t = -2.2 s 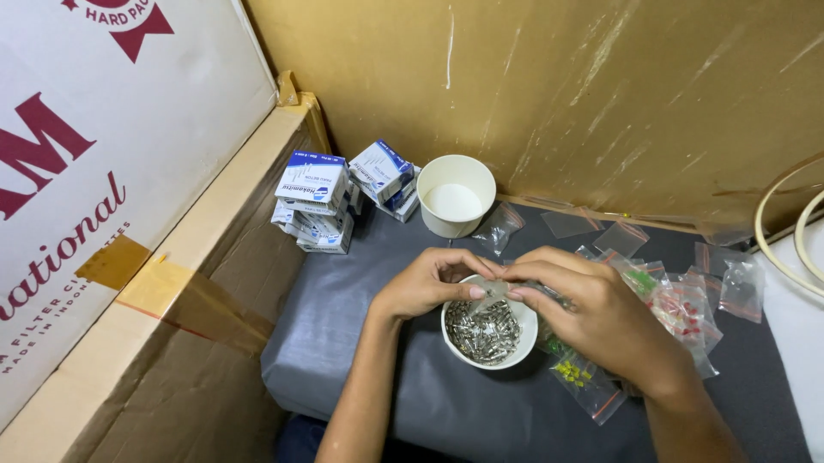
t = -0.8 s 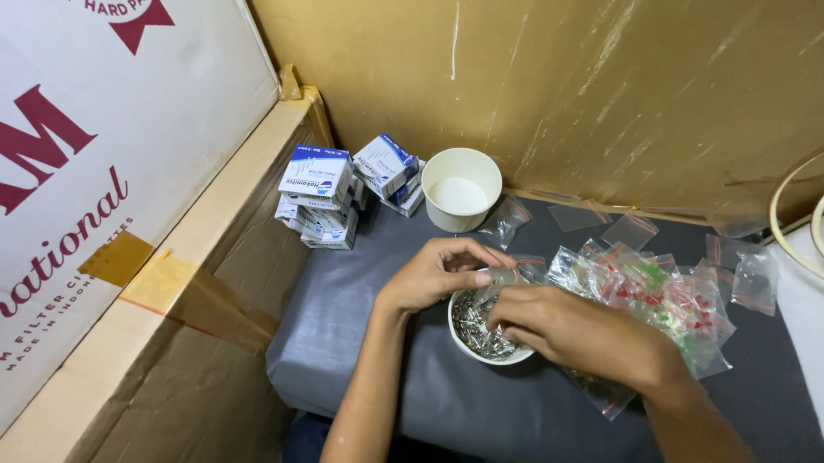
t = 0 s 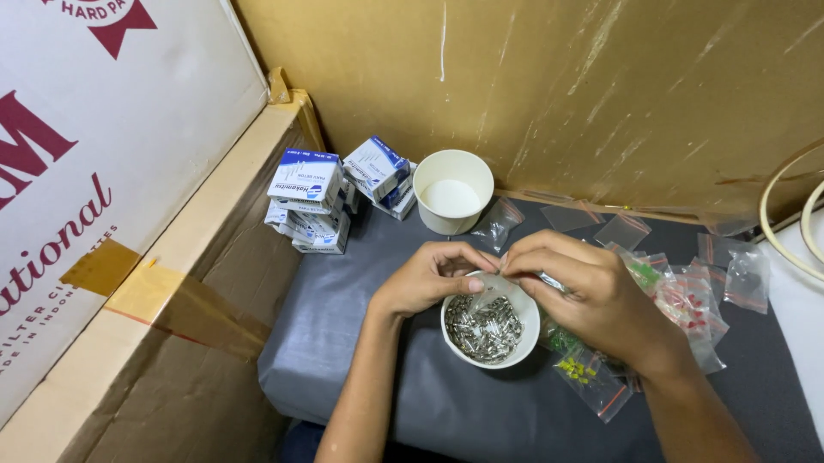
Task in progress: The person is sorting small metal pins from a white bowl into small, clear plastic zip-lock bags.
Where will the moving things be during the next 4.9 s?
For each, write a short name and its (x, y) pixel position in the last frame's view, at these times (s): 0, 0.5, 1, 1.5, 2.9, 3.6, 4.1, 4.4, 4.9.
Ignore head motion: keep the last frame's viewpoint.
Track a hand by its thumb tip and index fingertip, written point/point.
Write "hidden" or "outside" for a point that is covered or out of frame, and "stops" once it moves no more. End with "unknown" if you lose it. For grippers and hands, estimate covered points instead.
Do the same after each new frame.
right hand: (510, 280)/(507, 275) (510, 279)/(507, 273) (507, 278)/(502, 271) (519, 334)/(512, 326) (506, 287)/(502, 280) (508, 281)/(497, 271) (507, 292)/(504, 282) (502, 343)/(494, 342) (490, 351)/(494, 345)

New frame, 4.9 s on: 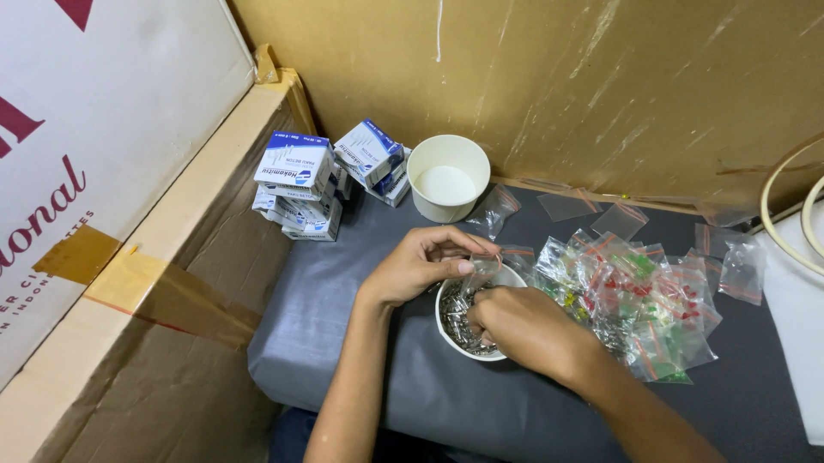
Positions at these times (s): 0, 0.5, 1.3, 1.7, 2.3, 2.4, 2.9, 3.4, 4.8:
right hand: (484, 341)/(488, 335) (487, 323)/(479, 326) (508, 255)/(492, 243) (505, 259)/(486, 252) (514, 270)/(495, 259) (512, 323)/(495, 310) (494, 336)/(480, 323) (482, 333)/(498, 344) (515, 269)/(496, 261)

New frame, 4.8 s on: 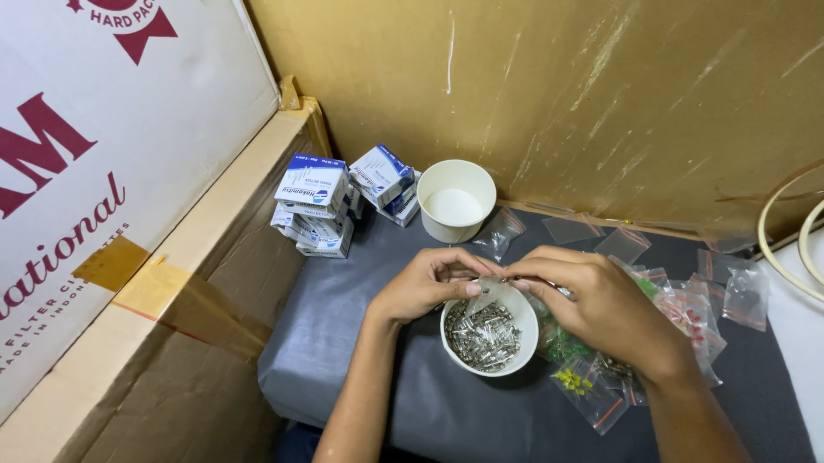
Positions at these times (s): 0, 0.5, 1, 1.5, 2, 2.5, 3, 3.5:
right hand: (520, 285)/(501, 277) (518, 280)/(504, 271) (520, 275)/(509, 263) (511, 277)/(505, 271) (508, 279)/(500, 274) (493, 339)/(489, 333) (492, 351)/(489, 346) (494, 347)/(487, 354)

